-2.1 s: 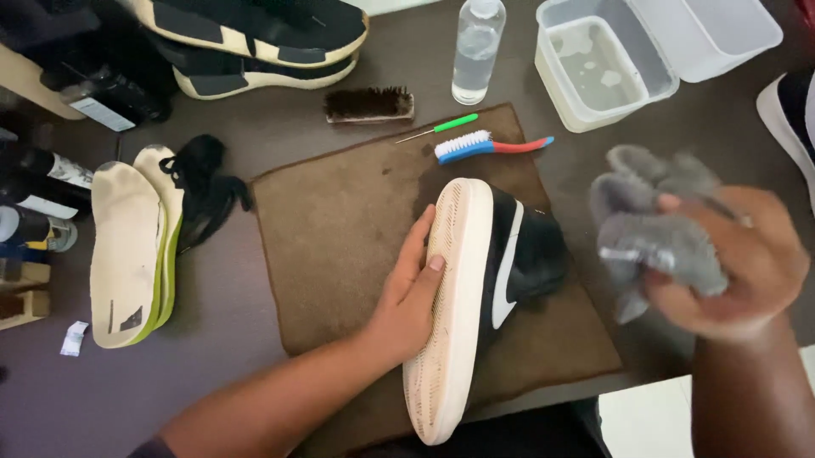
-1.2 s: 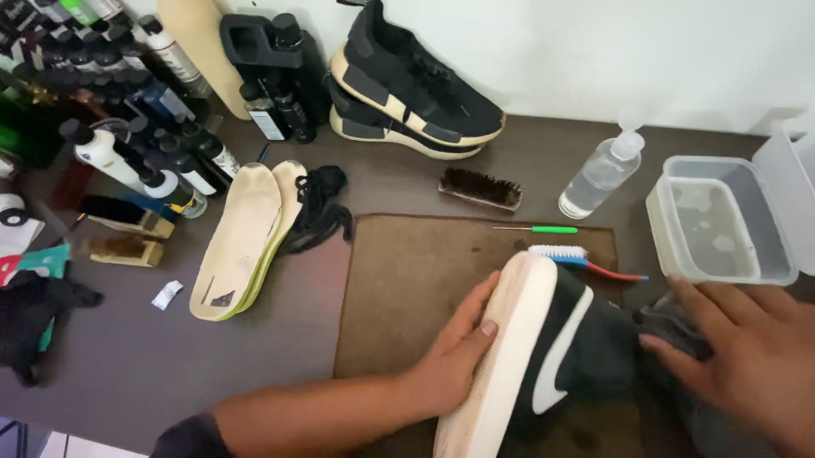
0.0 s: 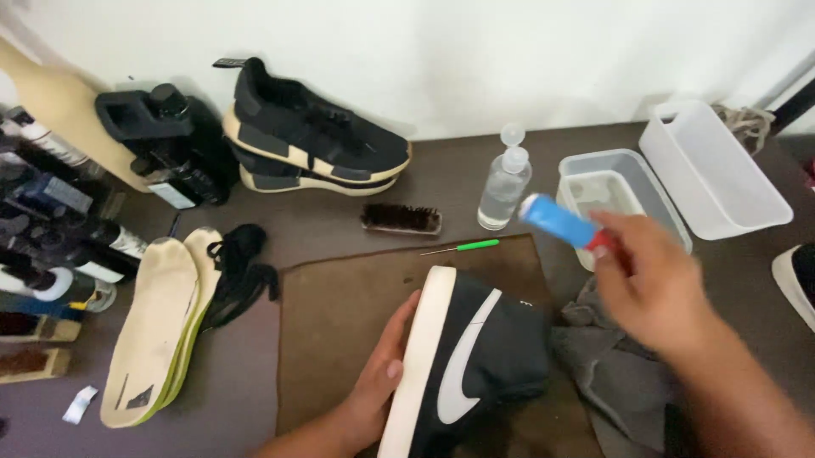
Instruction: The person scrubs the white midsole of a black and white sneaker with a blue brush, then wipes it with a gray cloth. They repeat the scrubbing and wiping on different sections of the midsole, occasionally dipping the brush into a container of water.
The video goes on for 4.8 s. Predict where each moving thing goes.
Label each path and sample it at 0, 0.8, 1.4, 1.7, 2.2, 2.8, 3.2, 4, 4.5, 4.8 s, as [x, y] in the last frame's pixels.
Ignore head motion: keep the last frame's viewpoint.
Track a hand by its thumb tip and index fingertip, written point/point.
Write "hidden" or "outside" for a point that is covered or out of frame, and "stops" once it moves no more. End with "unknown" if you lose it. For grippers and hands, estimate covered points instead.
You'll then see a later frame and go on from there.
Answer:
black and white high-top sneaker: [452, 371] [471, 377] stops
blue brush with red handle: [588, 237] [631, 215] [621, 223] stops
left hand: [396, 362]/[420, 295] [437, 372]/[428, 300] stops
right hand: [603, 255]/[598, 217] [633, 224]/[652, 224] [629, 231]/[636, 234] [628, 229]/[638, 240] [627, 229]/[634, 240] stops

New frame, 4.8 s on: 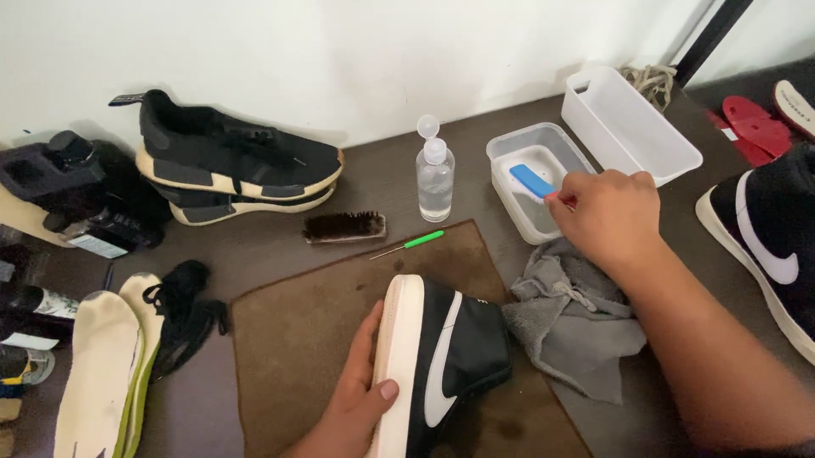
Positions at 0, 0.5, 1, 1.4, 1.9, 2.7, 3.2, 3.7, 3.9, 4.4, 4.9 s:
blue brush with red handle: [554, 196] [556, 199] [555, 202] [553, 203] [553, 202] [554, 202] [554, 202] [556, 196] [557, 199] [564, 175] [581, 160]
right hand: [556, 197]/[572, 206] [560, 200]/[571, 210] [561, 202]/[572, 214] [558, 204]/[570, 216] [554, 204]/[568, 217] [555, 203]/[568, 215] [553, 205]/[570, 211] [555, 203]/[572, 209] [555, 203]/[573, 212] [567, 179]/[584, 183] [577, 172]/[592, 150]

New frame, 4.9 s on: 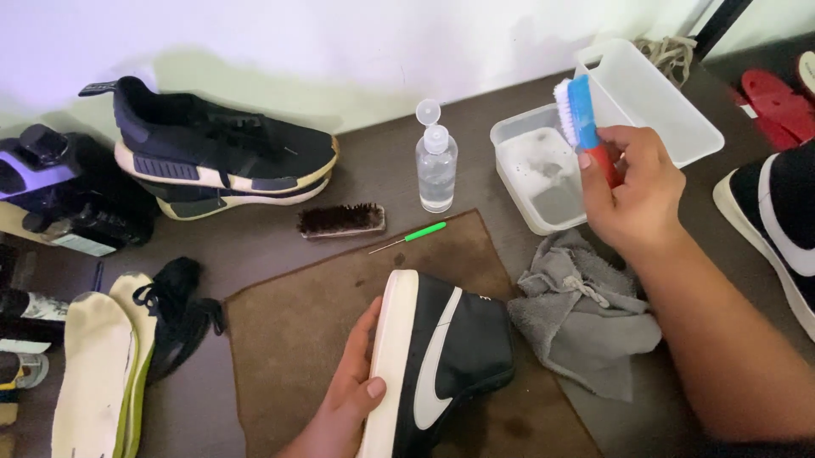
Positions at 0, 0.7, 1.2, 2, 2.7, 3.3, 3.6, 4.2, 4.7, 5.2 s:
blue brush with red handle: [592, 146] [581, 162] [578, 165] [568, 167] [567, 169] [572, 169] [569, 171] [574, 167] [571, 163] [591, 140]
right hand: [588, 159]/[604, 135] [577, 175]/[594, 150] [576, 178]/[590, 152] [575, 179]/[583, 146] [574, 181]/[583, 145] [572, 183]/[582, 151] [573, 186]/[588, 152] [568, 184]/[582, 156] [574, 177]/[587, 157] [586, 165]/[596, 151]

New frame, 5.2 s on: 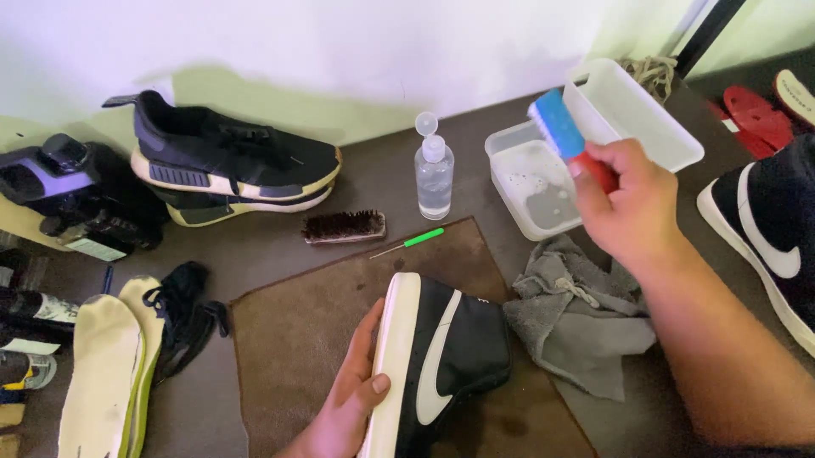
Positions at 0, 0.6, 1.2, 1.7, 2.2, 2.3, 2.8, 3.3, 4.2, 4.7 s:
black and white high-top sneaker: [425, 371] [423, 374] [416, 413] [424, 422] [418, 425] [426, 420] [419, 423] [429, 420] [427, 419] [407, 429]
blue brush with red handle: [578, 153] [594, 150] [581, 194] [478, 298] [435, 393] [462, 322] [437, 393] [477, 301] [455, 349] [427, 414]
left hand: [385, 370]/[381, 303] [384, 375]/[383, 304] [395, 390]/[411, 320] [402, 380]/[413, 321] stops
right hand: [574, 176]/[583, 163] [589, 178]/[592, 165] [586, 199]/[577, 188] [459, 273]/[489, 289] [440, 331]/[464, 343] [467, 302]/[486, 311] [442, 327]/[467, 344] [470, 278]/[497, 301] [446, 311]/[478, 328] [452, 351]/[463, 360]

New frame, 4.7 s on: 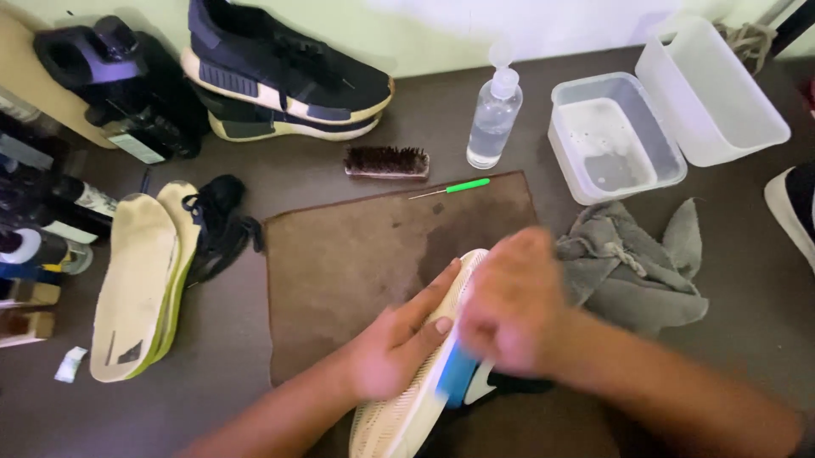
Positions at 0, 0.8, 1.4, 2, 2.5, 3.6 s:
black and white high-top sneaker: [439, 366] [460, 360] [456, 362] [440, 370] [465, 360] [429, 381]
blue brush with red handle: [466, 354] [504, 281] [487, 339] [470, 356] [523, 254] [457, 368]
right hand: [498, 298]/[511, 307] [510, 260]/[536, 276] [484, 281]/[504, 303] [478, 291]/[500, 309] [514, 232]/[541, 258] [468, 308]/[488, 318]

